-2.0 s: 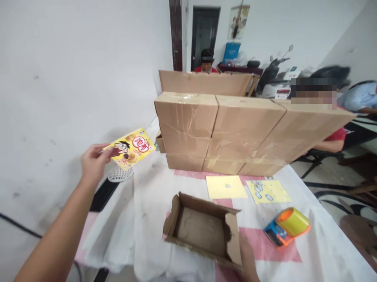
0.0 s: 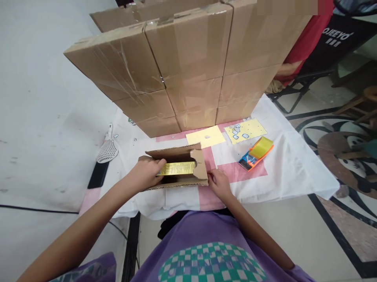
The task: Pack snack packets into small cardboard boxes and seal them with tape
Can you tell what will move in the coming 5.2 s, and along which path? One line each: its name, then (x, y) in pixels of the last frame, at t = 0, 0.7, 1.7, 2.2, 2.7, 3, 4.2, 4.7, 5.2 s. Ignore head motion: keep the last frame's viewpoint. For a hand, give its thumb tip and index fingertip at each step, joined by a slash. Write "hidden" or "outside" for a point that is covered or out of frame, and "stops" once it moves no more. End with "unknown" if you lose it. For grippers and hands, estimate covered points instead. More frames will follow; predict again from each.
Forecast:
small cardboard box with glossy taped flaps: (176, 168) (174, 171) (175, 175) (175, 174) (177, 172) (177, 172) (179, 171) (176, 173) (176, 173)
orange and blue tape dispenser: (256, 154) (256, 154) (256, 154) (256, 154) (256, 154) (256, 154) (252, 157) (233, 171) (249, 172)
left hand: (161, 172)/(163, 168) (158, 175)/(160, 169) (159, 174)/(163, 170) (160, 174)/(163, 169) (159, 174)/(159, 163) (149, 196)/(154, 176) (182, 182)/(175, 168) (223, 199)/(221, 206) (232, 210)/(225, 217)
right hand: (209, 175)/(207, 176) (197, 191)/(206, 156) (195, 189)/(203, 155) (194, 189)/(202, 155) (196, 188)/(204, 156) (196, 187)/(197, 162) (252, 152)/(248, 151) (242, 177)/(231, 182) unknown

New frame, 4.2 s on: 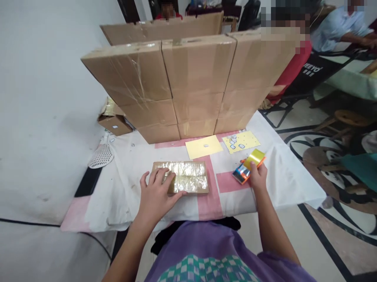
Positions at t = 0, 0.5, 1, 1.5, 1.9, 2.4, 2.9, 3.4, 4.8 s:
orange and blue tape dispenser: (249, 166) (235, 178) (248, 179) (258, 180) (248, 168) stops
strip of clear tape: hidden hidden hidden (215, 224) (194, 203) (181, 196) (161, 178) (158, 172) hidden
left hand: (184, 189)/(177, 175) (229, 205)/(226, 213) (234, 218)/(227, 226) (215, 211)/(215, 211) (191, 198)/(192, 197) (179, 199)/(180, 191) (154, 178)/(157, 170) (156, 181)/(156, 168) (155, 183)/(158, 176)
right hand: (250, 161)/(246, 160) (245, 184)/(233, 189) unknown

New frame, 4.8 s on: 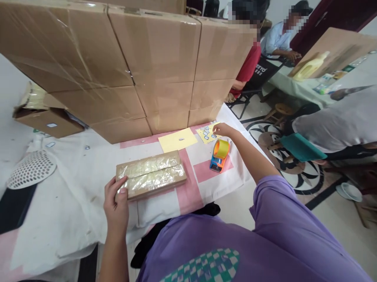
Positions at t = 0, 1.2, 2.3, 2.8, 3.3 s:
small blue-edged label sticker: hidden (205, 132) (184, 170) stops
left hand: (124, 187)/(127, 179) (124, 186)/(126, 178) (117, 188)/(119, 180) stops
right hand: (214, 133)/(213, 133) (205, 132)/(205, 134) (187, 169)/(184, 171) (184, 171)/(181, 172) (185, 171)/(181, 169)

